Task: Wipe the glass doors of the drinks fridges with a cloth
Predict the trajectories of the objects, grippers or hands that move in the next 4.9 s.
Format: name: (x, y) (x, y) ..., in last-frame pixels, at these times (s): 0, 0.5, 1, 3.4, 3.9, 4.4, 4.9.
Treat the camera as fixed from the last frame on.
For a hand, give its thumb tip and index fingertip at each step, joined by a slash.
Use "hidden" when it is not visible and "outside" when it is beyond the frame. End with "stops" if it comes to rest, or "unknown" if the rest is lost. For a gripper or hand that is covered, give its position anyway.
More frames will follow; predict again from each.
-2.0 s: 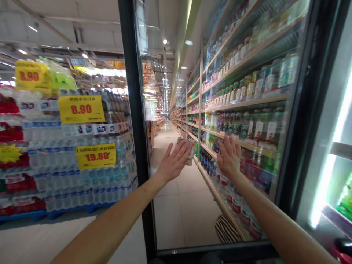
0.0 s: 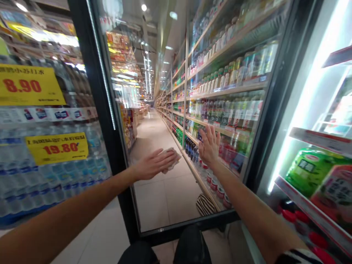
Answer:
small beige cleaning cloth: (171, 159) (160, 120) (152, 52) hidden hidden hidden hidden
left hand: (163, 155)/(176, 148) (158, 131)/(166, 120) (162, 66)/(163, 46) unknown
right hand: (200, 143)/(200, 130) (199, 143)/(199, 132) (184, 104)/(191, 85) unknown

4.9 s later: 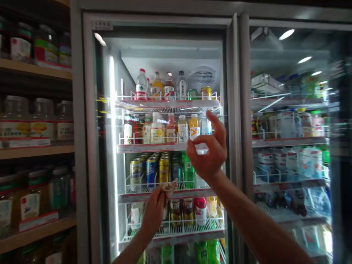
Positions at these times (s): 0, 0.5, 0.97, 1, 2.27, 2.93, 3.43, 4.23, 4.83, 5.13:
small beige cleaning cloth: (169, 189) (157, 196) (188, 130) (183, 129) (197, 103) (194, 102) (192, 106) (151, 119) (197, 124) (207, 130)
left hand: (166, 190)/(169, 186) (159, 188)/(165, 185) (131, 150)/(128, 139) (132, 149)/(128, 138) (135, 142)/(130, 129) (139, 134)/(133, 120) (134, 136)/(131, 120) (137, 135)/(133, 122) stops
right hand: (192, 138)/(192, 145) (158, 209)/(159, 187) (183, 135)/(184, 122) (176, 138)/(176, 125) (190, 109)/(189, 99) (188, 109)/(191, 99) (186, 110)/(195, 105) (157, 124)/(151, 116) (187, 131)/(187, 122) (199, 137)/(200, 127)

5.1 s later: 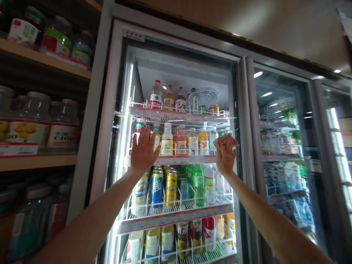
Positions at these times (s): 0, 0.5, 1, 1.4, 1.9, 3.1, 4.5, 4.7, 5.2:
small beige cleaning cloth: (226, 143) (212, 141) (182, 147) (154, 133) (175, 124) (200, 138) (155, 128) (183, 135) (162, 123)
left hand: (160, 144)/(156, 130) (162, 151)/(158, 136) (185, 155)/(186, 142) (162, 135)/(161, 125) (184, 130)/(184, 120) (197, 142)/(203, 134) (171, 133)/(170, 121) (182, 141)/(186, 132) (176, 128)/(175, 118)
right hand: (218, 150)/(217, 141) (200, 151)/(198, 140) (190, 160)/(186, 149) (218, 145)/(217, 135) (220, 147)/(222, 135) (221, 147)/(221, 137) (222, 148)/(222, 136) (222, 149)/(220, 138) (222, 148)/(219, 139)

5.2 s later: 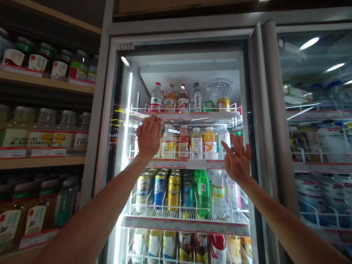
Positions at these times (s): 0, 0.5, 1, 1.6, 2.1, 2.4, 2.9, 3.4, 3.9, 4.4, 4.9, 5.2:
small beige cleaning cloth: (150, 127) (144, 126) (186, 127) (173, 132) (155, 129) (171, 137) (148, 135) (167, 137) (178, 143) (184, 146) (187, 147) (168, 139)
left hand: (166, 131)/(165, 121) (163, 128)/(162, 117) (192, 134)/(195, 123) (178, 139)/(183, 129) (174, 134)/(174, 122) (176, 143)/(180, 133) (169, 140)/(170, 128) (178, 145)/(179, 133) (182, 153)/(187, 142) (183, 153)/(189, 142) (183, 152)/(191, 142) (176, 145)/(180, 133)
right hand: (226, 154)/(221, 142) (226, 154)/(221, 141) (226, 153)/(221, 141) (226, 153)/(222, 142) (226, 154)/(223, 141) (226, 153)/(223, 142) (224, 153)/(225, 139) stops

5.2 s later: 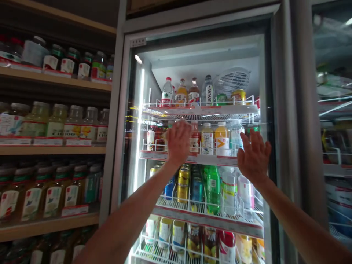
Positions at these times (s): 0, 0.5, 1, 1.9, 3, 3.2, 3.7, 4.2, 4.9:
small beige cleaning cloth: (178, 133) (198, 143) (168, 139) (151, 140) (148, 139) (160, 145) (160, 143) (203, 131) (225, 115)
left hand: (186, 139)/(189, 128) (195, 147)/(201, 137) (171, 147)/(175, 135) (170, 147)/(171, 134) (163, 144)/(162, 134) (167, 147)/(167, 136) (148, 158)/(146, 146) (154, 162)/(145, 149) unknown
right hand: (239, 148)/(240, 132) (239, 148)/(241, 134) (239, 149)/(241, 135) (239, 148)/(241, 134) (242, 149)/(243, 134) (232, 153)/(228, 139) (159, 154)/(156, 142) (199, 140)/(197, 129) (203, 120)/(204, 110)

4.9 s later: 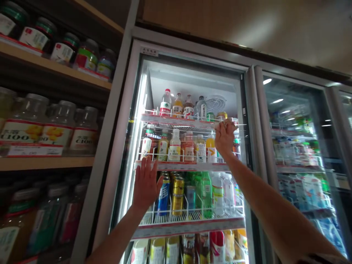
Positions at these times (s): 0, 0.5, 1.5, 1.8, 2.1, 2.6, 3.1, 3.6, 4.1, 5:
small beige cleaning cloth: (225, 128) (211, 141) (232, 172) (218, 174) (244, 211) (225, 200) (188, 176) (146, 234) (162, 192) (206, 187)
right hand: (208, 131)/(207, 123) (206, 150)/(203, 141) (216, 186)/(215, 173) (211, 186)/(206, 175) (235, 212)/(234, 198) (221, 213)/(214, 199) (183, 208)/(175, 196) (155, 237)/(139, 232) (164, 221)/(152, 212) (205, 211)/(198, 198)

